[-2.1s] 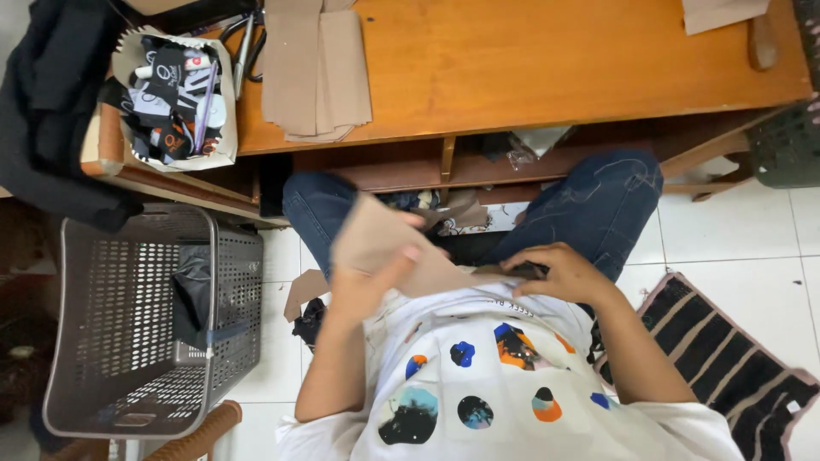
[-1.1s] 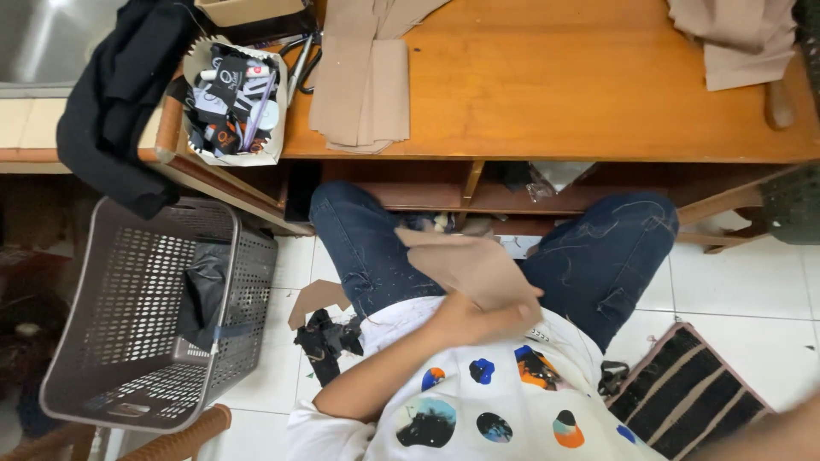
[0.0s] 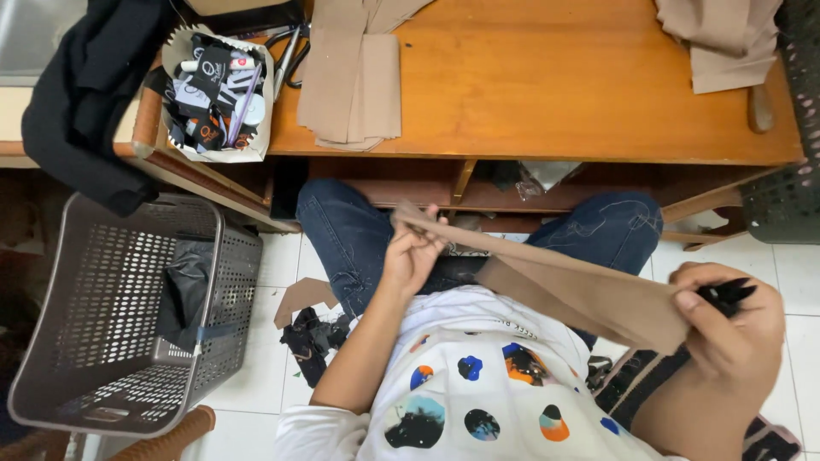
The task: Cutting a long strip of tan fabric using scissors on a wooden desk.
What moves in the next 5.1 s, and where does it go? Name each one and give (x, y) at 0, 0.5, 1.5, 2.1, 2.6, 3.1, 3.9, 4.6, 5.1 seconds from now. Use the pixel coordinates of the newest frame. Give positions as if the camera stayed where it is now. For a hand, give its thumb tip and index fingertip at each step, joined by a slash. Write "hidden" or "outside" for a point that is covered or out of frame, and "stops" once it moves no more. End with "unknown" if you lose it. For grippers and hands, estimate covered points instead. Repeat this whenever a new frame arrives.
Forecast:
long tan fabric strip: (564, 279) (460, 217) (493, 161) (472, 167) (461, 170) (468, 169) (459, 169) stops
small black thread snips: (725, 295) (756, 296) (546, 282) (571, 246) (570, 237) (597, 217) (571, 253) (569, 252) (575, 249)
left hand: (426, 243)/(413, 204) (207, 112)/(189, 123) (469, 231)/(492, 235) (502, 254)/(482, 207) (501, 265)/(479, 211) (503, 270)/(481, 207) (486, 283)/(500, 244) (489, 264)/(493, 237) (487, 265)/(491, 238)
right hand: (680, 299)/(677, 291) (707, 286)/(712, 282) (532, 263)/(530, 279) (548, 237)/(537, 239) (533, 233)/(534, 232) (582, 198)/(569, 201) (530, 258)/(535, 251) (542, 248)/(536, 252) (550, 243)/(543, 248)

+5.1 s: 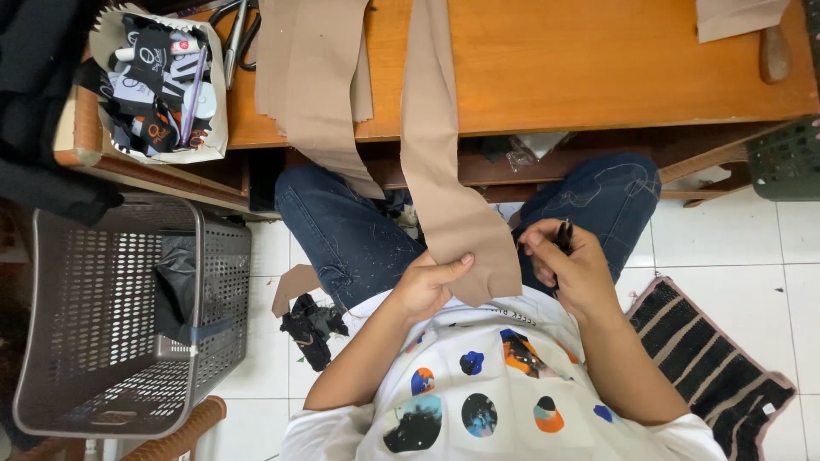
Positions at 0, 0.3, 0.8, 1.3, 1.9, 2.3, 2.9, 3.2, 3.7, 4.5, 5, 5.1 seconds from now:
long tan fabric strip: (430, 160) (429, 161) (430, 163) (431, 167) (431, 168) (431, 168) (432, 167) (432, 169) (430, 168) (431, 169) (446, 163) (448, 163)
small black thread snips: (564, 238) (533, 280) (521, 286) (520, 291) (520, 293) (519, 293) (519, 292) (518, 294) (517, 293) (519, 290) (544, 278) (545, 281)
left hand: (470, 259)/(474, 228) (487, 273)/(477, 225) (500, 264)/(489, 236) (499, 264)/(485, 234) (500, 266)/(485, 235) (500, 265)/(486, 235) (500, 265)/(485, 234) (499, 264)/(484, 233) (501, 265)/(486, 234) (499, 265)/(484, 233) (484, 279)/(471, 221) (489, 276)/(477, 223)
right hand: (536, 232)/(529, 237) (539, 253)/(515, 265) (531, 268)/(508, 279) (525, 265)/(502, 282) (524, 259)/(506, 276) (521, 261)/(494, 273) (521, 262)/(489, 260) (520, 265)/(492, 266) (522, 263)/(488, 270) (527, 257)/(499, 270) (510, 279)/(515, 280) (509, 286)/(515, 279)

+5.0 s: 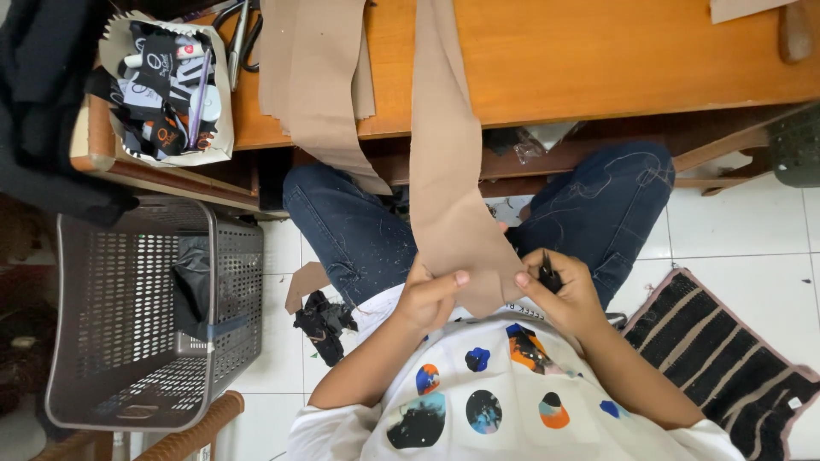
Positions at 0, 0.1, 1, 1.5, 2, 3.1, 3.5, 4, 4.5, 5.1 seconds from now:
long tan fabric strip: (446, 160) (448, 160) (440, 163) (439, 165) (440, 165) (441, 168) (441, 166) (459, 159) (480, 151) (448, 153)
small black thread snips: (548, 274) (549, 276) (538, 284) (526, 291) (527, 292) (525, 296) (529, 290) (541, 262) (552, 270) (547, 272)
left hand: (487, 275)/(472, 218) (491, 273)/(478, 219) (501, 271)/(485, 225) (499, 267)/(482, 225) (496, 265)/(482, 224) (497, 269)/(481, 225) (498, 269)/(481, 226) (509, 301)/(501, 241) (487, 233)/(508, 207) (518, 262)/(504, 229)
right hand: (514, 275)/(519, 276) (513, 282)/(519, 275) (542, 261)/(520, 283) (522, 265)/(519, 298) (520, 264)/(520, 297) (516, 264)/(519, 299) (528, 256)/(521, 291) (509, 260)/(511, 259) (527, 276)/(527, 276) (550, 266)/(529, 260)

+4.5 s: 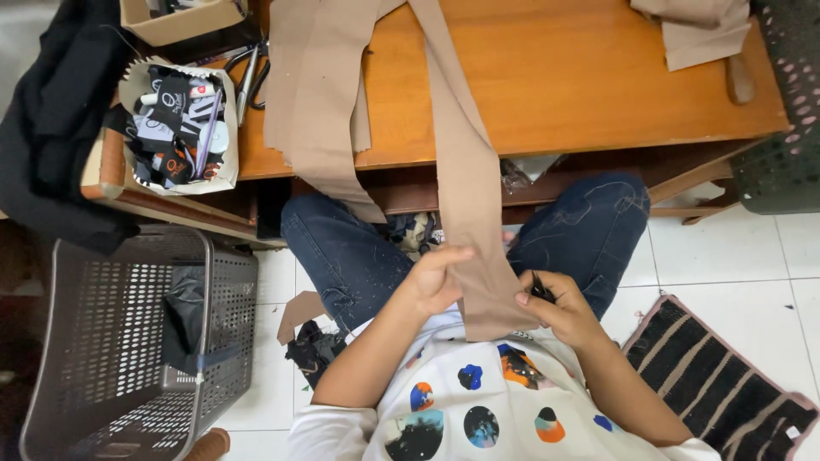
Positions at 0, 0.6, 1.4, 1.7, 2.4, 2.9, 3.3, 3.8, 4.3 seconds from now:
long tan fabric strip: (469, 179) (440, 180) (436, 185) (427, 183) (435, 182) stops
small black thread snips: (539, 289) (535, 292) (533, 275) (531, 288) (531, 289) (532, 288) (533, 289) (526, 283) (525, 280)
left hand: (477, 253)/(496, 230) (506, 280)/(493, 250) (501, 278)/(481, 258) (503, 275)/(486, 254) (511, 278)/(496, 253) (512, 283)/(495, 257) stops
right hand: (516, 295)/(517, 295) (537, 285)/(518, 281) (547, 269)/(525, 265) (545, 287)/(523, 286) (526, 280)/(514, 278) (528, 281)/(518, 285) (529, 280)/(516, 290) (529, 280)/(518, 297) (528, 275)/(517, 297)

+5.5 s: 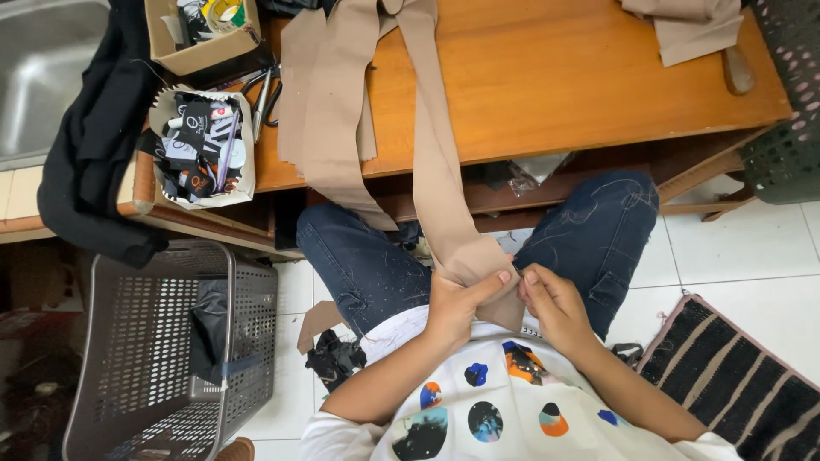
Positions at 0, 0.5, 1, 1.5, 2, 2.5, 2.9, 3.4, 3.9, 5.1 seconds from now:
small black thread snips: hidden hidden hidden (548, 276) (562, 265) (555, 301) (540, 311) stops
left hand: (514, 278)/(495, 249) (520, 280)/(500, 253) (519, 282)/(500, 254) (522, 284)/(499, 245) (526, 296)/(504, 256) (520, 281)/(502, 253) (522, 280)/(507, 255) (520, 282)/(511, 260) (522, 287)/(508, 259) (513, 279)/(497, 252)
right hand: (530, 273)/(521, 301) (529, 271)/(518, 296) (529, 268)/(518, 294) (551, 261)/(527, 269) (534, 269)/(530, 267) (565, 276)/(535, 296) (540, 281)/(525, 308) (536, 281)/(530, 309) stops

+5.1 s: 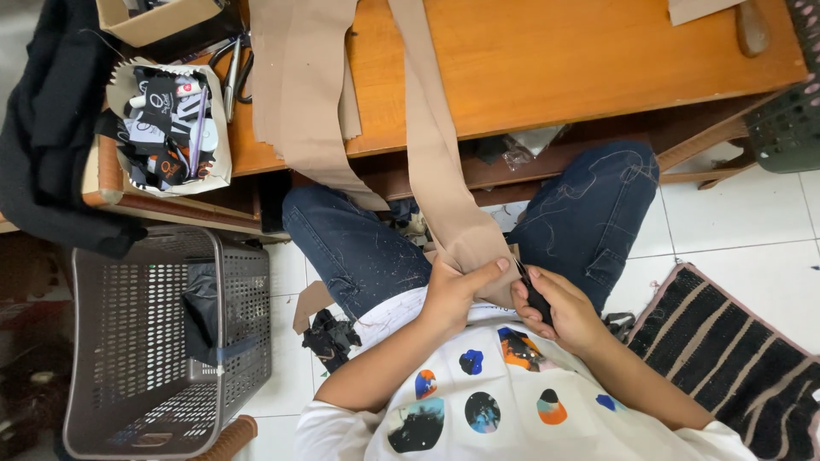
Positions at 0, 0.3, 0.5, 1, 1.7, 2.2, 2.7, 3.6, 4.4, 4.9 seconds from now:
small black thread snips: (533, 293) (533, 296) (532, 297) (532, 294) (526, 288) (520, 262) (524, 264) (521, 259) (515, 252) (523, 270)
right hand: (529, 267)/(521, 296) (529, 268)/(520, 299) (528, 268)/(520, 299) (531, 265)/(519, 295) (529, 261)/(519, 292) (529, 268)/(520, 280) (524, 266)/(518, 271) (520, 261)/(516, 268) (519, 256)/(514, 268) (528, 253)/(517, 280)

